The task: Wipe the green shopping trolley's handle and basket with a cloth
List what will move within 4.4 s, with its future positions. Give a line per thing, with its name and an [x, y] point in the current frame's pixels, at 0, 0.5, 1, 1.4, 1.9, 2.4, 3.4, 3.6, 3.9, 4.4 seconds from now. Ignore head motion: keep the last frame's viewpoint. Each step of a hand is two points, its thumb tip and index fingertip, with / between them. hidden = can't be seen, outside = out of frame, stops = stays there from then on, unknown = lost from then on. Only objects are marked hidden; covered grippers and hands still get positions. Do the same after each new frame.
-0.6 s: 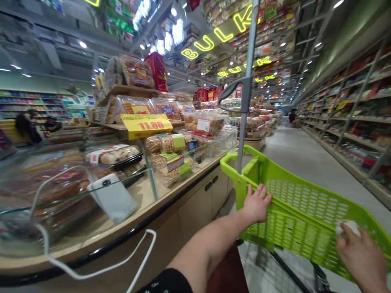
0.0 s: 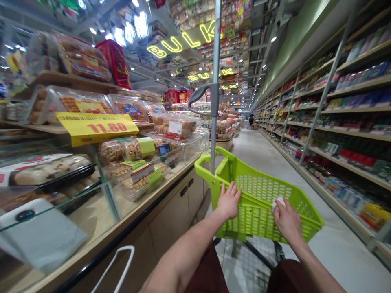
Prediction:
green shopping trolley: [254, 199] [253, 199] [253, 198] [251, 196] [249, 199] [249, 197] [252, 198] [252, 198] [254, 199] [246, 196]
white cloth: [279, 204] [252, 195] [252, 195] [251, 194] [242, 190] [229, 179] [234, 181] [233, 183] [237, 184] [257, 198]
left hand: [238, 208]/[241, 190] [237, 207]/[240, 190] [250, 202]/[250, 186] [247, 193]/[249, 190] [237, 190]/[242, 185] [226, 184]/[231, 178] [231, 186]/[237, 179] [231, 186]/[235, 178] [236, 196]/[236, 178] [227, 197]/[229, 182]
right hand: [276, 209]/[275, 201] [254, 202]/[251, 193] [249, 195]/[247, 186] [259, 201]/[259, 193] [257, 208]/[256, 197] [257, 210]/[256, 198] [257, 209]/[256, 198] [252, 205]/[252, 195] [236, 190]/[237, 180] [260, 204]/[257, 194]

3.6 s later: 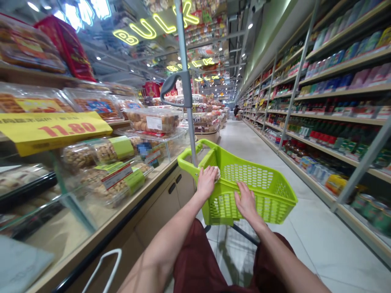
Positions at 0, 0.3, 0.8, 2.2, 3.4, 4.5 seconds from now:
green shopping trolley: [236, 186] [237, 186] [231, 184] [230, 185] [235, 180] [222, 197]
white cloth: [217, 173] [221, 174] [241, 185] [269, 192] [259, 187] [190, 149]
left hand: [215, 177]/[219, 168] [221, 186]/[219, 168] [213, 188]/[214, 173] unknown
right hand: [236, 191]/[236, 182] [220, 180]/[221, 170] [244, 190]/[241, 181] [272, 198]/[266, 189] [264, 196]/[257, 183] [197, 156]/[189, 155]

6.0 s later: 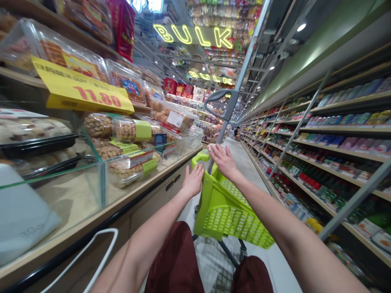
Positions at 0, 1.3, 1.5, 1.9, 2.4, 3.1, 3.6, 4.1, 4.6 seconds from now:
green shopping trolley: [227, 208] [240, 200] [240, 200] [239, 200] [236, 199] stops
white cloth: [211, 149] [214, 190] [216, 193] [213, 194] [203, 196] [222, 203] [233, 202] [245, 202] [249, 212]
left hand: [200, 181]/[205, 169] [208, 198]/[208, 190] [213, 193]/[217, 194] [213, 195]/[215, 196] [204, 203]/[202, 193] [216, 215]/[216, 200] [220, 218]/[221, 203] [232, 225]/[236, 210] [237, 228]/[242, 215]
right hand: [215, 160]/[208, 154] [219, 196]/[218, 183] [218, 201]/[219, 188] [216, 203]/[211, 189] [206, 204]/[202, 198] [220, 212]/[215, 205] [235, 210]/[228, 200] [246, 211]/[241, 199] [251, 223]/[245, 210]

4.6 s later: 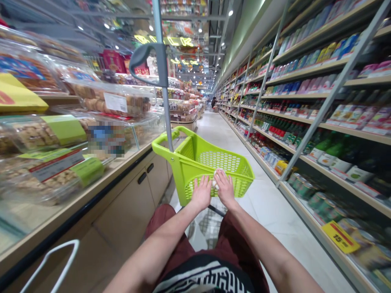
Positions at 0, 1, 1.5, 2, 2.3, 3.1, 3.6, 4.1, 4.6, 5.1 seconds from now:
white cloth: [218, 176] [234, 188] [247, 182] [243, 183] [245, 188] [205, 178] [212, 172] [214, 172] [189, 159] [194, 149]
left hand: [207, 193]/[211, 181] [228, 198]/[233, 183] [226, 195]/[231, 181] [221, 195]/[226, 182] [215, 194]/[220, 180] [188, 172]/[192, 160] [192, 175]/[195, 162] [188, 176]/[190, 160] [188, 170]/[187, 153] [185, 169]/[183, 151]
right hand: [221, 185]/[213, 175] [235, 195]/[229, 185] [249, 189]/[243, 177] [248, 192]/[242, 179] [248, 195]/[244, 183] [208, 185]/[200, 175] [215, 182]/[208, 173] [219, 177]/[213, 165] [193, 165]/[189, 148] [199, 159]/[189, 155]

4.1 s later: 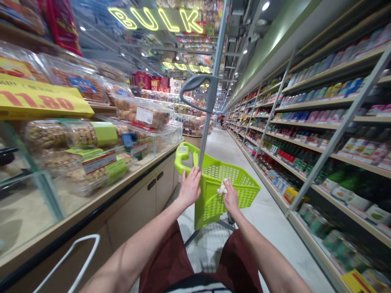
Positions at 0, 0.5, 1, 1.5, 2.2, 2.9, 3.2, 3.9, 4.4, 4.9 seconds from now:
green shopping trolley: [218, 186] [217, 185] [215, 184] [214, 183] [212, 182] [206, 184] [207, 184] [208, 184] [210, 181] [210, 181]
white cloth: [223, 188] [204, 172] [209, 163] [206, 171] [217, 179] [225, 178] [227, 179] [219, 181] [213, 176] [217, 179]
left hand: [199, 188]/[203, 173] [201, 182]/[201, 166] [199, 181]/[198, 164] [196, 179]/[195, 165] [212, 182]/[209, 174] [212, 179]/[208, 165] [210, 183]/[208, 166] [211, 186]/[212, 167] [207, 184]/[207, 167] [202, 183]/[202, 168]
right hand: [228, 194]/[223, 181] [208, 178]/[206, 162] [212, 173]/[204, 168] [208, 177]/[201, 166] [222, 184]/[214, 170] [232, 185]/[223, 171] [233, 185]/[227, 171] [223, 191]/[217, 176] [218, 185]/[212, 171] [222, 187]/[216, 172]

